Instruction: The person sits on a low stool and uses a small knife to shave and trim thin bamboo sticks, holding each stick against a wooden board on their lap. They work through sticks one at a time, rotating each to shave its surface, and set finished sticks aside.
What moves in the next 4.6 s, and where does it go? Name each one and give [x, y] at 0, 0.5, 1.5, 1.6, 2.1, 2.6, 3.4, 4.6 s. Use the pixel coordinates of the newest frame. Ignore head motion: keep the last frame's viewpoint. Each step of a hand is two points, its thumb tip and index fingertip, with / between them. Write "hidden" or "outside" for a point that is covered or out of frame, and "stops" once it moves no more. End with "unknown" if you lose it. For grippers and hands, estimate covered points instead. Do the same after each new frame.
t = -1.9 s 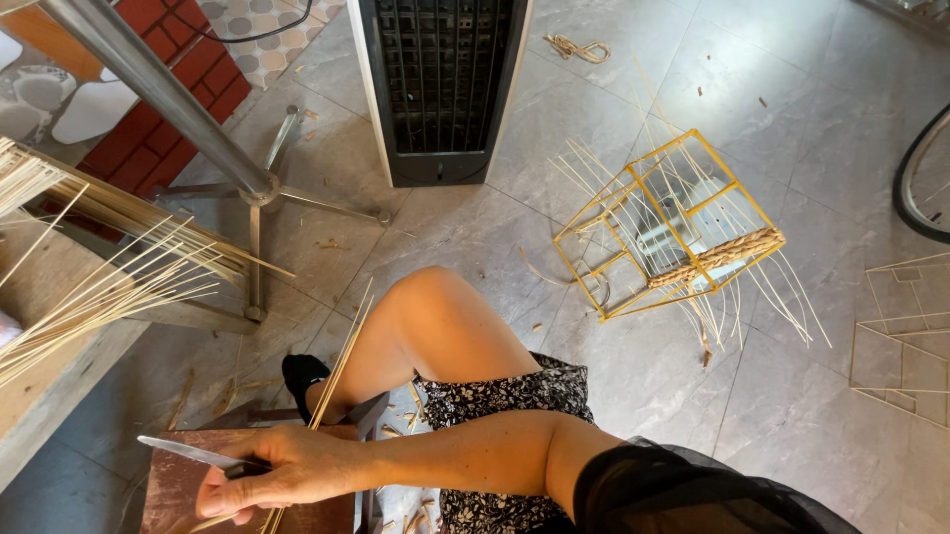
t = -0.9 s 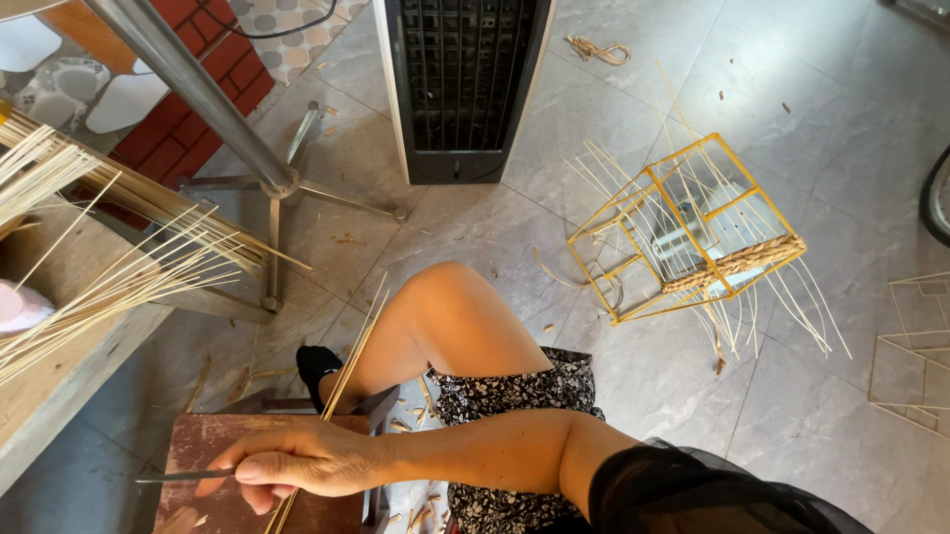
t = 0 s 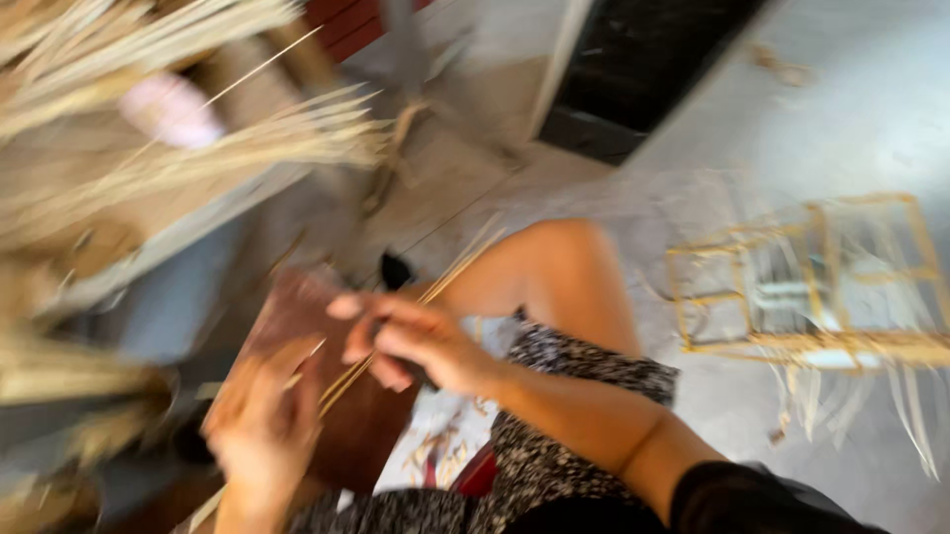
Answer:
small black-handled knife: [371, 335] [375, 363] [377, 365] [377, 366] [406, 312] [432, 256] [379, 335] [518, 195]
thin bamboo stick: [297, 371] [243, 415] [239, 418] [239, 419] [245, 414] [266, 397] [334, 315] [242, 353]
left hand: [309, 360]/[305, 343] [326, 359]/[308, 342] [327, 361]/[310, 340] [327, 357]/[310, 340] [326, 352]/[316, 342] [313, 349]/[306, 338] [312, 349]/[304, 342] [225, 388]/[227, 385]
right hand: [386, 334]/[341, 309] [389, 365]/[350, 315] [393, 364]/[356, 310] [391, 364]/[354, 310] [421, 312]/[387, 268] [440, 271]/[416, 231] [374, 340]/[363, 294] [514, 166]/[507, 128]

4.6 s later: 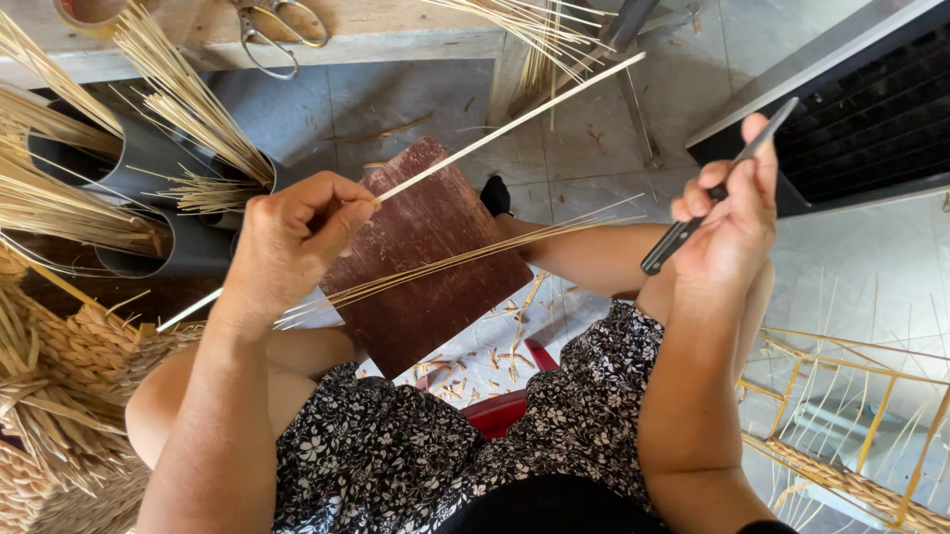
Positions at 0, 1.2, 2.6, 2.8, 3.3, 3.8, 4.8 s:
small black-handled knife: [718, 188] [695, 194] [702, 185] [710, 188] [517, 244] [685, 184] [624, 189]
thin bamboo stick: [404, 187] [421, 183] [451, 202] [451, 162] [517, 202] [465, 198] [527, 181]
left hand: [374, 210]/[377, 208] [386, 209]/[386, 204] [374, 223]/[379, 223] [385, 211]/[396, 210] [458, 236]/[459, 239] [379, 232]/[385, 233] [418, 245]/[425, 249]
right hand: [741, 158]/[756, 116] [705, 165]/[728, 119] [718, 160]/[736, 122] [723, 159]/[743, 118] [512, 224]/[495, 200] [705, 158]/[710, 126] [618, 156]/[617, 156]

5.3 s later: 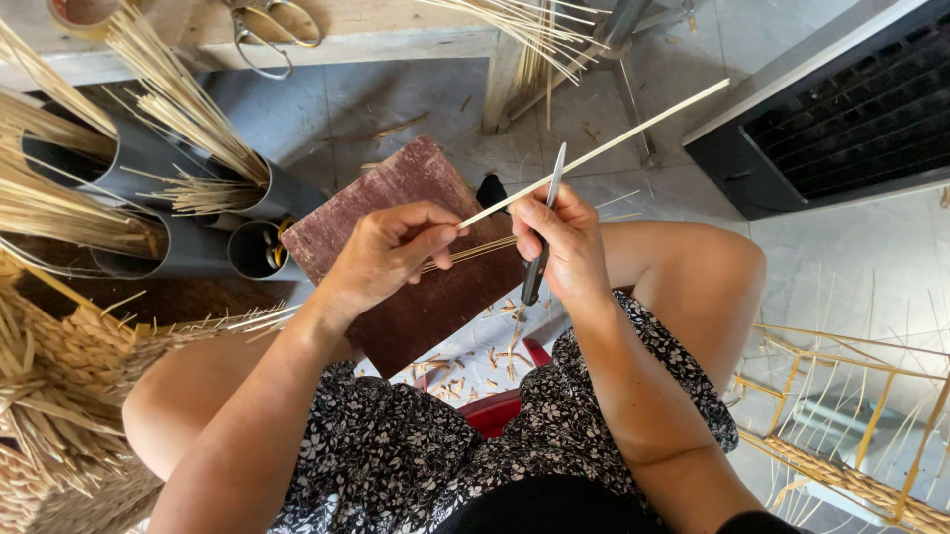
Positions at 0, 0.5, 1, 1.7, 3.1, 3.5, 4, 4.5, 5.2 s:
small black-handled knife: [545, 227] [605, 209] [552, 221] [584, 213] [804, 376] [648, 210] [511, 217] [671, 134] [481, 251]
thin bamboo stick: [497, 208] [406, 153] [528, 180] [486, 199] [352, 130] [398, 141] [499, 150] [468, 176] [490, 167]
left hand: [450, 230]/[462, 230] [397, 179]/[410, 172] [445, 227]/[447, 223] [404, 235]/[406, 235] [331, 182]/[342, 181] [378, 186]/[383, 181] [414, 229]/[410, 224] [355, 243]/[355, 237] [430, 232]/[431, 224]
right hand: [528, 203]/[522, 204] [601, 175]/[580, 169] [547, 190]/[535, 154] [590, 184]/[582, 151] [818, 321]/[805, 318] [640, 193]/[637, 130] [494, 191]/[471, 165] [686, 94]/[686, 53] [460, 228]/[441, 189]

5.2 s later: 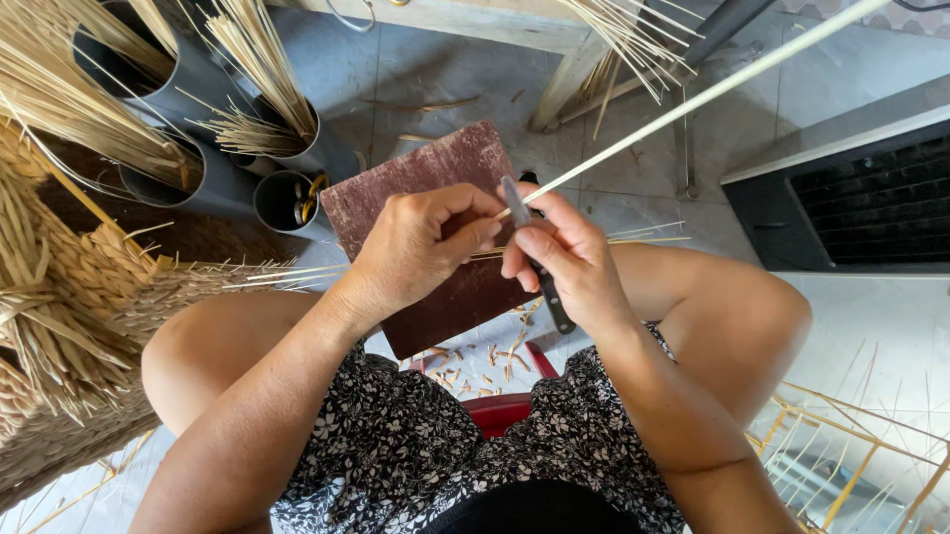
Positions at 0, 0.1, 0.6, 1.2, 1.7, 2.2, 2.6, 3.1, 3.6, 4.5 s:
small black-handled knife: [536, 255] [541, 253] [584, 236] [531, 263] [567, 249] [531, 267] [630, 208] [769, 175] [672, 153] [271, 78]
thin bamboo stick: [572, 174] [580, 175] [585, 171] [593, 173] [593, 176] [589, 182] [536, 177] [362, 130] [537, 158] [265, 48]
left hand: [493, 226]/[495, 218] [492, 226]/[491, 217] [478, 227]/[479, 220] [489, 227]/[488, 215] [472, 228]/[472, 218] [468, 232]/[468, 222] [416, 223]/[415, 213] [337, 172]/[342, 174] [418, 204]/[419, 184] [511, 281]/[525, 253]
right hand: [521, 228]/[507, 184] [527, 229]/[513, 185] [581, 209]/[564, 169] [524, 236]/[507, 191] [565, 216]/[543, 182] [524, 237]/[502, 199] [639, 176]/[629, 134] [795, 125]/[790, 104] [683, 95]/[669, 105] [252, 80]/[249, 74]

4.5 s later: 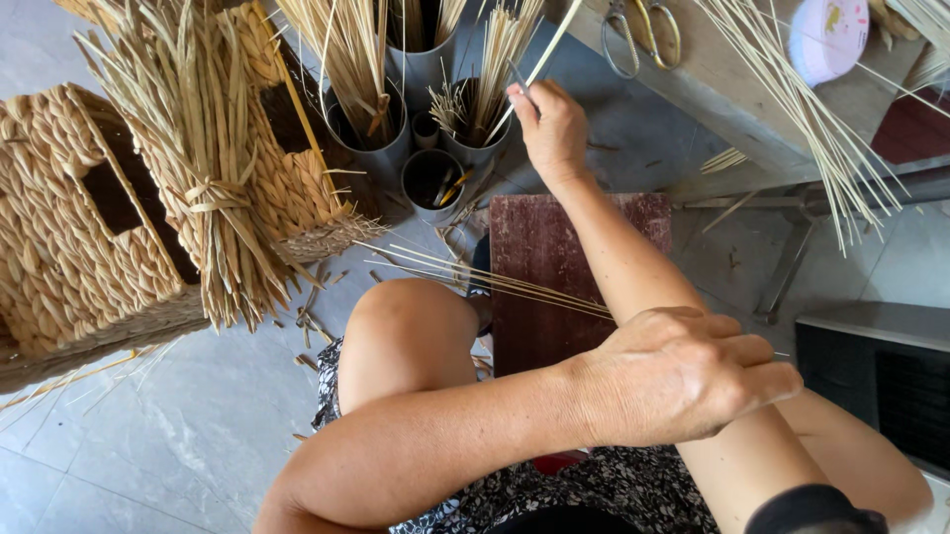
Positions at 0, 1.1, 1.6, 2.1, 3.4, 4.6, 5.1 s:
small black-handled knife: [522, 86] [711, 361] [711, 358] [721, 358] [804, 375] [705, 272] [570, 274]
thin bamboo stick: [540, 62] [563, 105] stops
thin bamboo stick: hidden hidden [570, 301] [596, 260] [715, 309] [665, 210] [620, 217]
thin bamboo stick: hidden hidden hidden hidden [693, 324] [756, 275] [620, 290]
left hand: [736, 396]/[775, 383] [578, 244]/[576, 243] [547, 275]/[546, 274] [547, 260]/[554, 253] [642, 299]/[645, 292] [641, 216]/[633, 213] [621, 215]/[619, 211]
right hand: [505, 81]/[505, 74] [707, 318]/[680, 306] [713, 322]/[690, 306] [746, 321]/[707, 303] [836, 353]/[840, 319] [695, 260]/[701, 274] [532, 236]/[527, 239]

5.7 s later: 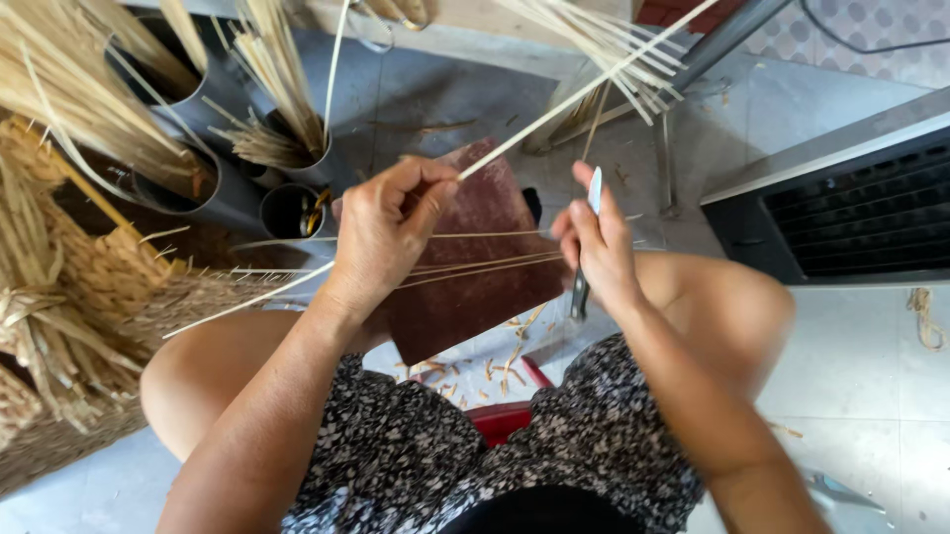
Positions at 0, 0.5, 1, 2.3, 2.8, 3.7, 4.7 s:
small black-handled knife: [586, 245] [582, 268] [636, 250] [662, 240] [630, 248] [562, 256] [535, 287]
thin bamboo stick: [453, 181] [552, 205] [570, 215] [544, 200] [541, 199] [529, 211] hidden
left hand: [450, 187]/[449, 180] [529, 219]/[530, 208] [504, 239]/[509, 234] [464, 229]/[466, 222] [471, 228]/[474, 221] [513, 220]/[518, 215] [11, 172]/outside
right hand: [568, 208]/[563, 177] [582, 239]/[569, 194] [644, 207]/[627, 182] [675, 202]/[683, 160] [630, 215]/[629, 183] [543, 248]/[532, 219] [507, 260]/[486, 247]

